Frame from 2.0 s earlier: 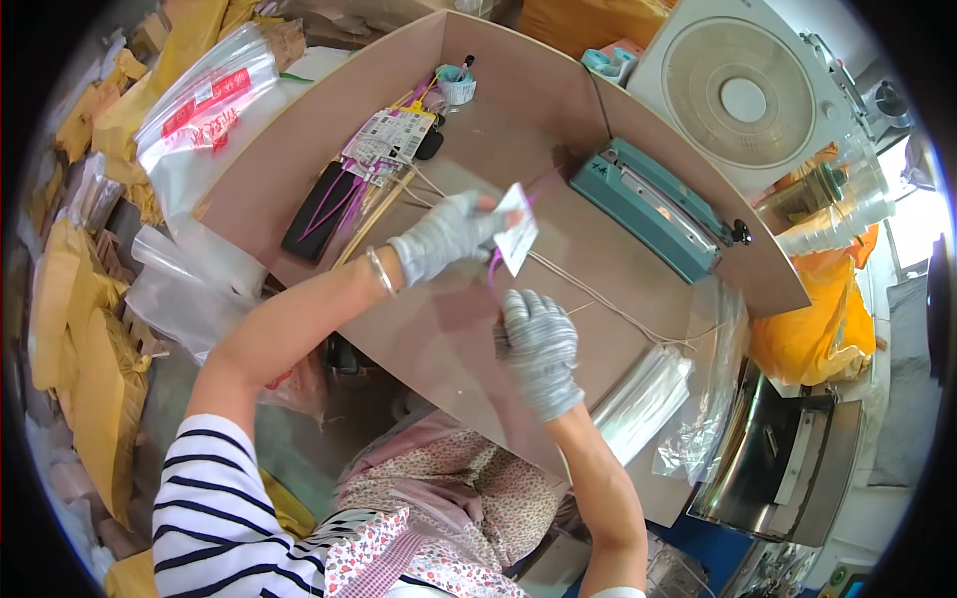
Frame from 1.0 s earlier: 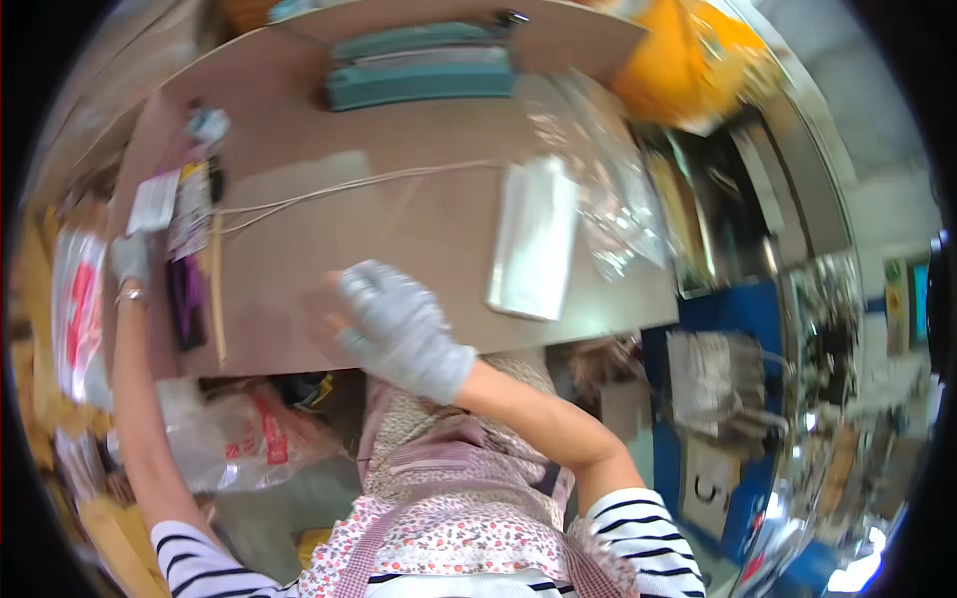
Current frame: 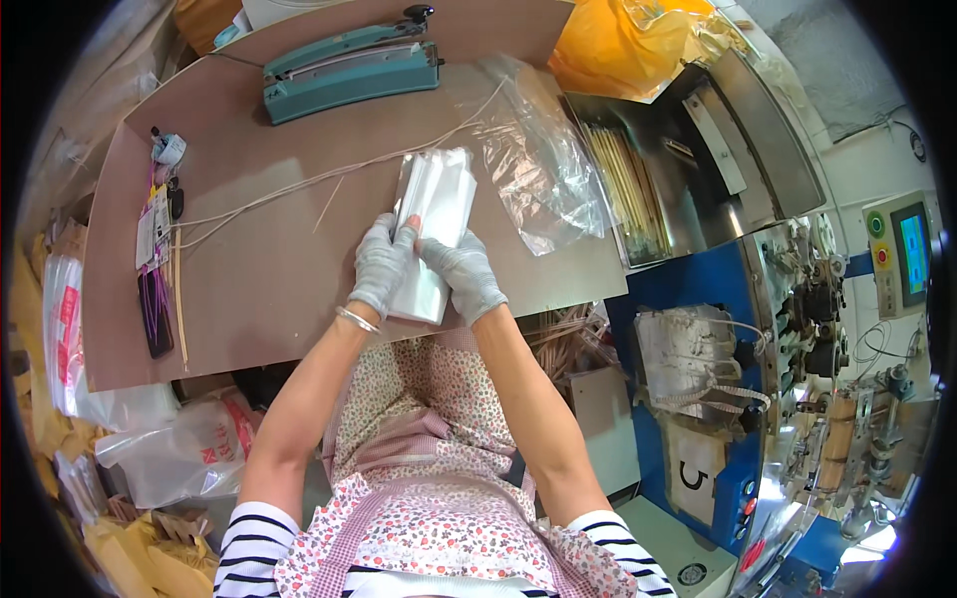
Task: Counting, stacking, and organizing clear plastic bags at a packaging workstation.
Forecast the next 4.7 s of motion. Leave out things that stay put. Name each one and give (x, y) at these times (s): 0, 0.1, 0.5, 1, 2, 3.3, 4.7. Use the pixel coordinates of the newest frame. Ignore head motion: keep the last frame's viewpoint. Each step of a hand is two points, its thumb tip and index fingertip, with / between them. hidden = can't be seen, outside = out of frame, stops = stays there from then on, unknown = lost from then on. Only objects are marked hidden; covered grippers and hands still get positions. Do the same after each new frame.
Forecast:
stack of clear plastic bags: (431, 232) (431, 235) (426, 273) (416, 304) (397, 323) (391, 334) (316, 341)
left hand: (417, 215)/(402, 221) (414, 222)/(398, 228) (412, 254)/(422, 252) (403, 285)/(408, 280) (378, 300)/(397, 289) (355, 295)/(391, 298) (242, 311)/(264, 299)
right hand: (420, 241)/(435, 226) (431, 253)/(431, 233) (448, 293)/(437, 254) (448, 297)/(443, 276) (413, 306)/(444, 270) (431, 294)/(413, 274) (474, 310)/(409, 299)

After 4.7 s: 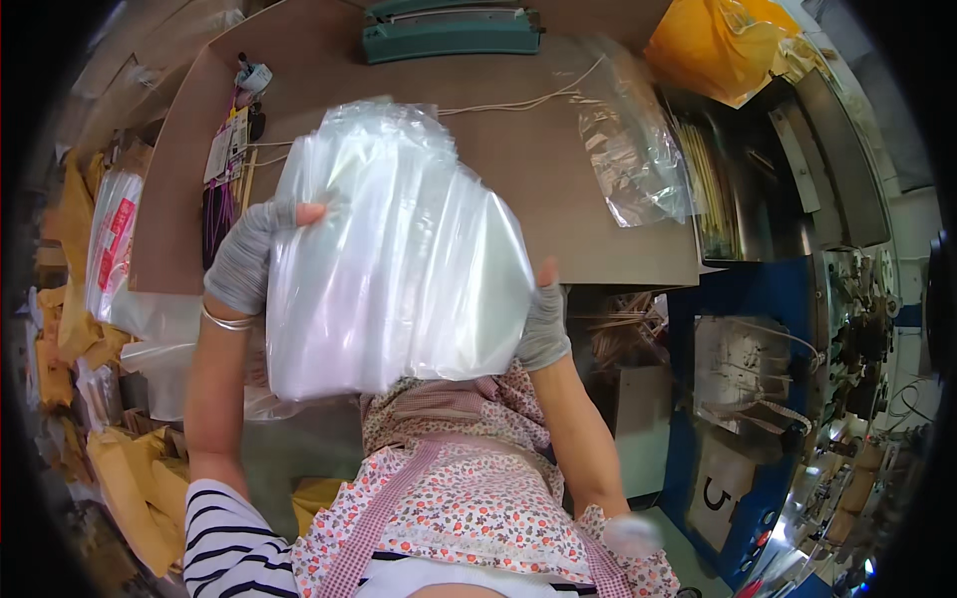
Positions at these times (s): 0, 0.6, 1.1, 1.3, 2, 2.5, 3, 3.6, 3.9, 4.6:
stack of clear plastic bags: (396, 254) (469, 313) (497, 339) (478, 352) (508, 394) (316, 164) (341, 186) (318, 166) (326, 175) (326, 175)
loose clear plastic bag: (628, 138) (628, 138) (628, 138) (628, 138) (628, 138) (628, 138) (628, 138) (628, 138) (616, 114) (604, 223)
left hand: (323, 211)/(345, 210) (396, 273)/(432, 268) (364, 265)/(446, 241) (345, 261)/(425, 246) (437, 337)/(446, 333) (293, 77)/(293, 61) (323, 83)/(326, 59) (378, 158)/(360, 114) (380, 153)/(365, 108) (576, 173)/(586, 195)
right hand: (557, 260)/(489, 244) (490, 304)/(465, 278) (615, 327)/(599, 282) (623, 338)/(603, 285) (628, 425)/(617, 372) (321, 213)/(330, 215) (317, 269)/(319, 276) (543, 168)/(556, 139) (622, 172)/(644, 150) (572, 304)/(578, 302)

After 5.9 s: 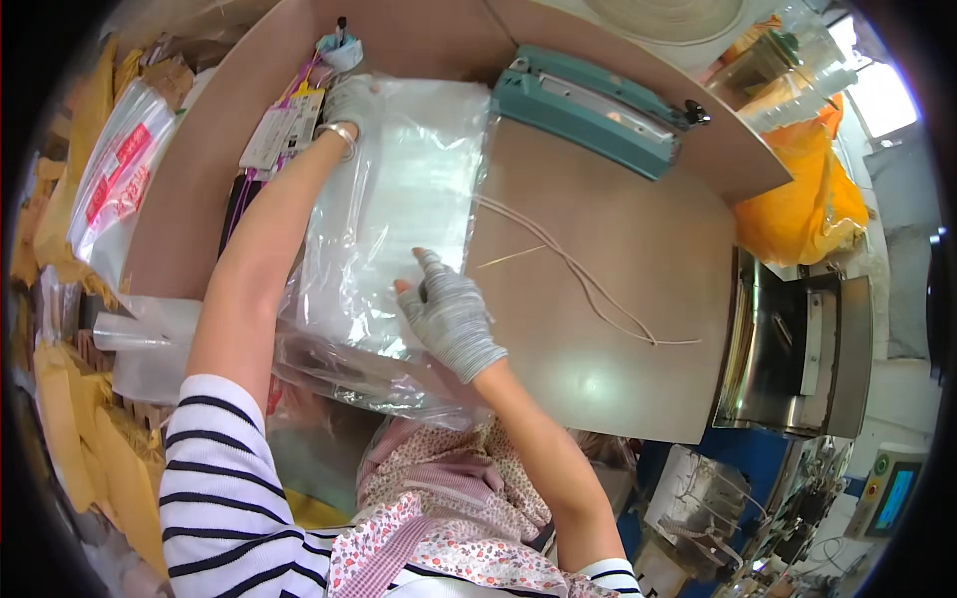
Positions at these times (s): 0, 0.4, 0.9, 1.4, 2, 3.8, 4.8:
loose clear plastic bag: (374, 386) (374, 386) (389, 387) (295, 409) (269, 429) (375, 402) (384, 258)
left hand: (381, 94)/(376, 89) (324, 131)/(315, 115) (413, 405)/(402, 388) (289, 440)/(291, 401) (251, 428)/(280, 430) (324, 384)/(318, 370) (255, 164)/(303, 178)
right hand: (406, 282)/(426, 246) (447, 312)/(455, 271) (440, 453)/(429, 424) (383, 437)/(382, 394) (301, 446)/(295, 409) (459, 371)/(448, 378) (452, 157)/(431, 159)

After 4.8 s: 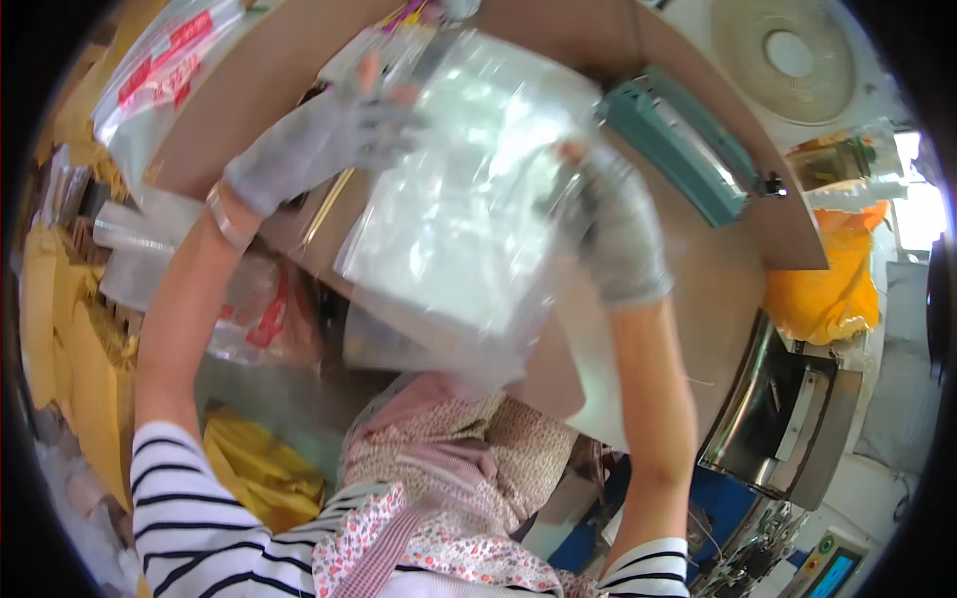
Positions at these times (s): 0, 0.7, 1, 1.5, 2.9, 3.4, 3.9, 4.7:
loose clear plastic bag: (478, 224) (541, 169) (521, 182) (479, 185) (471, 170) (471, 170) (471, 170) hidden
left hand: (380, 74)/(422, 110) (447, 129)/(444, 140) (445, 132)/(439, 126) (426, 158)/(426, 119) (571, 247)/(578, 225) outside (277, 594)/(282, 589) (135, 455)/(138, 458)
right hand: (596, 153)/(571, 145) (671, 65)/(663, 63) (648, 56)/(649, 44) (510, 138)/(534, 99) (589, 340)/(599, 312) (545, 199)/(545, 194) (557, 412)/(561, 406) (122, 254)/(138, 250)

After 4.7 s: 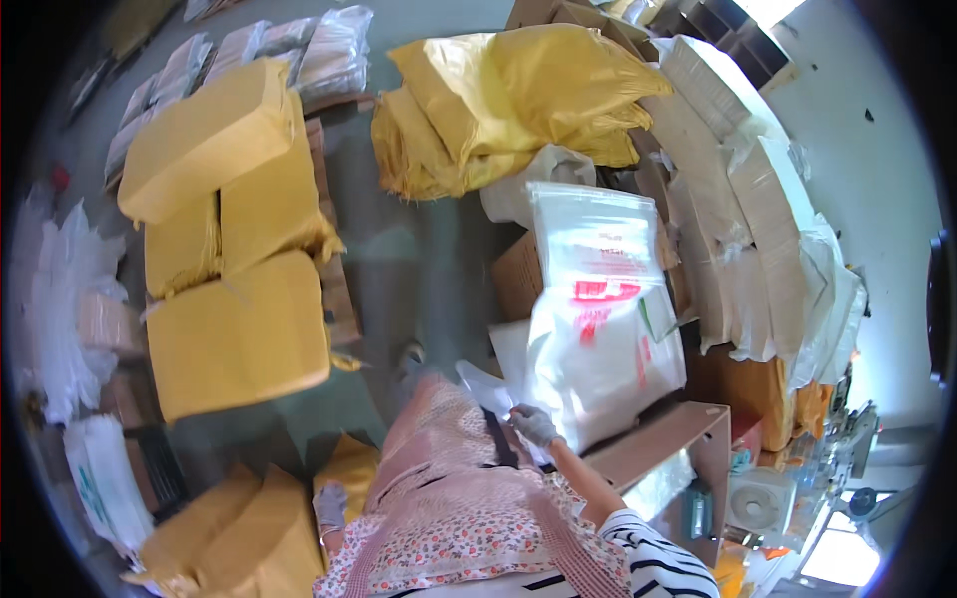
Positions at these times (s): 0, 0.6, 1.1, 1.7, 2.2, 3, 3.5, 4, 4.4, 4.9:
white plastic sack: (535, 179) (535, 179) (554, 205) (548, 215) (542, 204) (588, 162) (588, 162) (588, 162) hidden hidden
bunch of banded plastic bag bundles: hidden hidden hidden hidden hidden (523, 151) (529, 174) (444, 499) outside outside
left hand: (333, 475)/(337, 480) (543, 157)/(542, 164) (538, 226)/(532, 223) (514, 218)/(510, 215) (502, 205)/(499, 201) (518, 150)/(517, 150) (526, 176)/(523, 199) (510, 499)/(489, 517) outside (655, 596)/outside
right hand: (512, 413)/(513, 411) (604, 168)/(597, 174) (575, 202)/(581, 204) (571, 204)/(574, 208) (552, 204)/(550, 211) (591, 129)/(577, 145) (613, 198)/(585, 215) (466, 580)/(473, 547) outside outside

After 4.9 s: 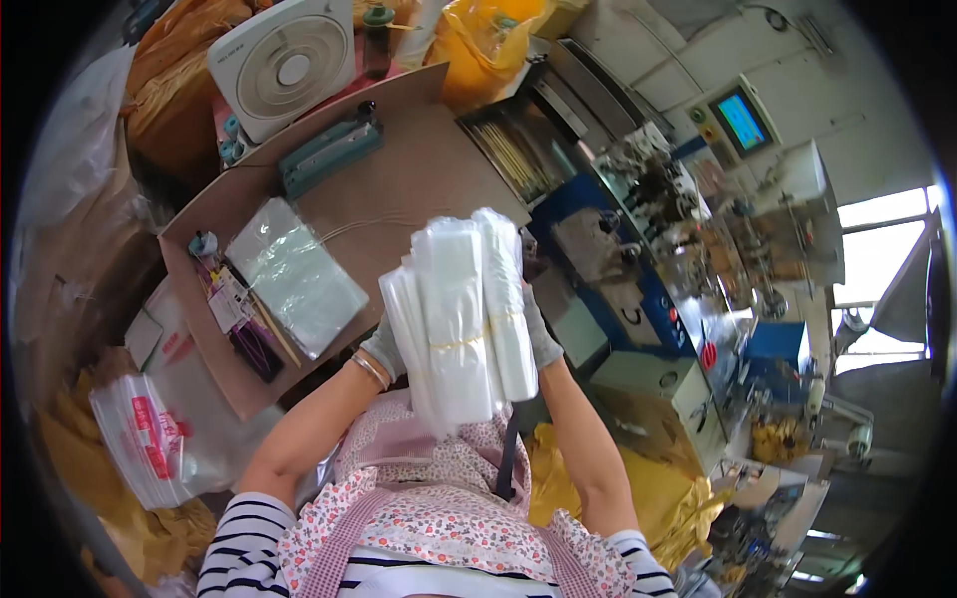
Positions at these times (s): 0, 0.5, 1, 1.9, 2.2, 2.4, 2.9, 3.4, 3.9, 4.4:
bunch of banded plastic bag bundles: (467, 318) (432, 205) (430, 182) (425, 189) stops
single folded bundle of clear bags: (404, 336) (407, 226) (400, 232) (420, 300) (356, 284) (339, 284) (370, 278) (381, 261) (407, 289) (406, 296)
yellow rubber band: hidden (411, 232) (401, 232) (415, 299) (469, 314) hidden hidden hidden hidden hidden
left hand: (418, 284)/(450, 284) (383, 198)/(394, 203) (398, 218)/(372, 220) (395, 278)/(406, 272) (318, 277)/(329, 262) (294, 280)/(303, 262) (325, 271)/(338, 262) (361, 249)/(359, 245) (381, 288)/(400, 271) (394, 292)/(392, 288)
right hand: (524, 280)/(496, 271) (449, 163)/(456, 172) (443, 197)/(442, 180) (440, 298)/(434, 290) (477, 309)/(472, 311) (485, 161)/(484, 161) (473, 24)/(471, 22) (411, 279)/(390, 237) (424, 293)/(400, 284) (414, 301)/(405, 279)

